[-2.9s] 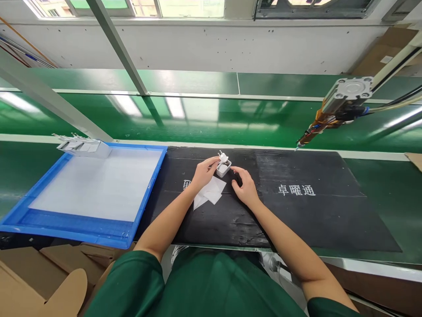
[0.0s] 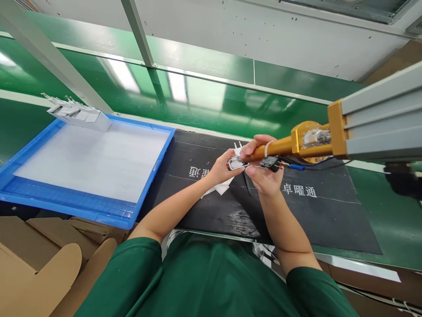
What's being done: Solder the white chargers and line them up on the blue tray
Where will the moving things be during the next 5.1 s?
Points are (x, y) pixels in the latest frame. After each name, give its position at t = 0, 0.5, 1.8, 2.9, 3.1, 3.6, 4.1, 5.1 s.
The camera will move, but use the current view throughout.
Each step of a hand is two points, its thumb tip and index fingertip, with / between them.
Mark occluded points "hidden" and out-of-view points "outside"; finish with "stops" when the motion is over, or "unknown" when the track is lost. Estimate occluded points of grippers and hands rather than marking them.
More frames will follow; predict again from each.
white charger: (236, 161) (236, 160) (222, 152) (224, 156) (225, 156) (223, 154) (213, 144) (190, 137)
orange and silver pneumatic soldering tool: (343, 130) (344, 133) (345, 107) (349, 106) (352, 106) (352, 105) stops
left hand: (245, 169)/(238, 158) (243, 167)/(237, 156) (226, 161)/(222, 153) (229, 160)/(227, 154) (229, 160)/(228, 154) (229, 151)/(222, 147) (209, 132)/(217, 139) (196, 139)/(186, 130)
right hand: (246, 169)/(255, 142) (254, 173)/(256, 141) (275, 145)/(275, 125) (274, 144)/(273, 127) (275, 143)/(274, 127) (274, 142)/(274, 127) (274, 142)/(276, 125) (278, 140)/(279, 125)

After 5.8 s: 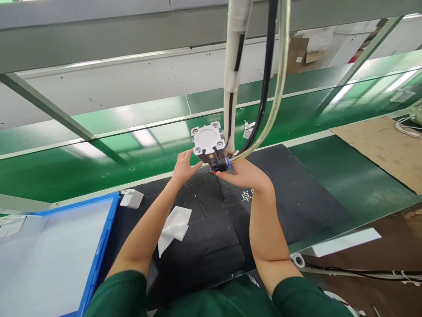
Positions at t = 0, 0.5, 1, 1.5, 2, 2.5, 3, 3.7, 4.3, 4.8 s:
white charger: (249, 131) (214, 152) (191, 165) (187, 192) (185, 196) (192, 195) (185, 190) (183, 191) (187, 196) (185, 192)
orange and silver pneumatic soldering tool: (210, 148) (225, 146) (220, 146) (191, 140) (193, 142) (187, 147) (179, 163) (178, 162) (177, 180) (179, 175)
right hand: (216, 172)/(214, 172) (235, 168)/(233, 167) (223, 168)/(219, 169) (185, 173)/(187, 172) (178, 175)/(177, 162) (172, 183)/(171, 166) (166, 204)/(167, 172) (163, 202)/(164, 176) (162, 217)/(159, 188) (167, 216)/(163, 188)

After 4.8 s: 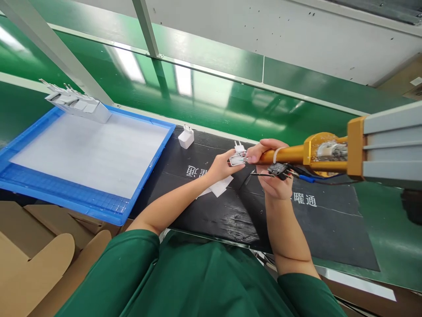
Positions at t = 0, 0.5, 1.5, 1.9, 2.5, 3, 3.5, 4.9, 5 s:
white charger: (238, 158) (232, 155) (238, 161) (238, 162) (237, 163) (242, 175) (243, 178) stops
orange and silver pneumatic soldering tool: hidden (372, 122) (380, 130) (391, 125) stops
black tweezers: (245, 181) (245, 181) (245, 181) (245, 181) (245, 187) (266, 183) stops
left hand: (244, 166)/(241, 156) (238, 153)/(232, 154) (243, 167)/(239, 161) (243, 167)/(240, 161) (243, 166)/(238, 163) (250, 181)/(244, 175) (251, 184)/(243, 179) stops
right hand: (262, 175)/(262, 146) (266, 158)/(273, 133) (290, 160)/(319, 138) (269, 184)/(271, 171) (253, 186)/(245, 186) (258, 183)/(264, 181) (258, 183)/(261, 179) stops

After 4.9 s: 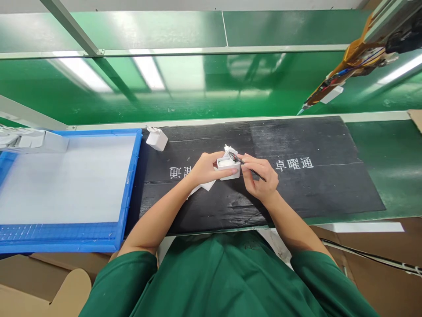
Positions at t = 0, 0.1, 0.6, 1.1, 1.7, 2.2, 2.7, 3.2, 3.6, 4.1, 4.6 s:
white charger: (228, 166) (228, 166) (228, 167) (224, 154) (224, 151) (225, 161) (230, 159) stops
black tweezers: (250, 168) (250, 168) (249, 168) (243, 159) (231, 166) stops
left hand: (237, 171)/(230, 166) (237, 172)/(230, 166) (237, 172)/(230, 167) (223, 157)/(225, 148) (230, 159)/(224, 146) (226, 156)/(228, 140) (225, 155)/(231, 139) (228, 159)/(231, 147) (227, 158)/(231, 147) (227, 158)/(231, 149) (228, 158)/(231, 151)
right hand: (242, 168)/(241, 166) (242, 168)/(241, 166) (242, 168)/(241, 166) (244, 162)/(239, 159) (239, 161)/(237, 151) (225, 172)/(225, 160) (229, 167)/(230, 156) stops

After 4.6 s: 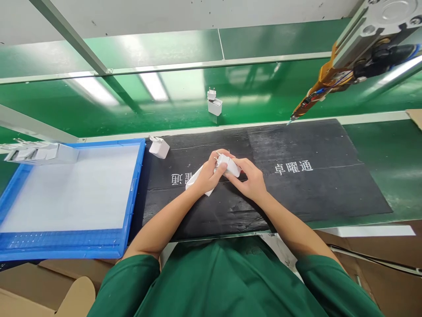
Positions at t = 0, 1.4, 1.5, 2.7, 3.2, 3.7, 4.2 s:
white charger: (159, 148) (159, 148) (159, 148) (142, 162) (94, 148) (88, 151) (88, 153)
white charger: (229, 166) (218, 159) (215, 157) (126, 166) (77, 149) (75, 151) (75, 153)
left hand: (226, 164)/(228, 157) (212, 142)/(224, 157) (211, 142)/(216, 153) (98, 153)/(122, 147) (103, 146)/(71, 133) (102, 156)/(79, 139) (104, 158)/(76, 138)
right hand: (227, 174)/(227, 164) (237, 165)/(226, 162) (237, 165)/(226, 162) (229, 172)/(224, 170) (227, 174)/(224, 171) unknown

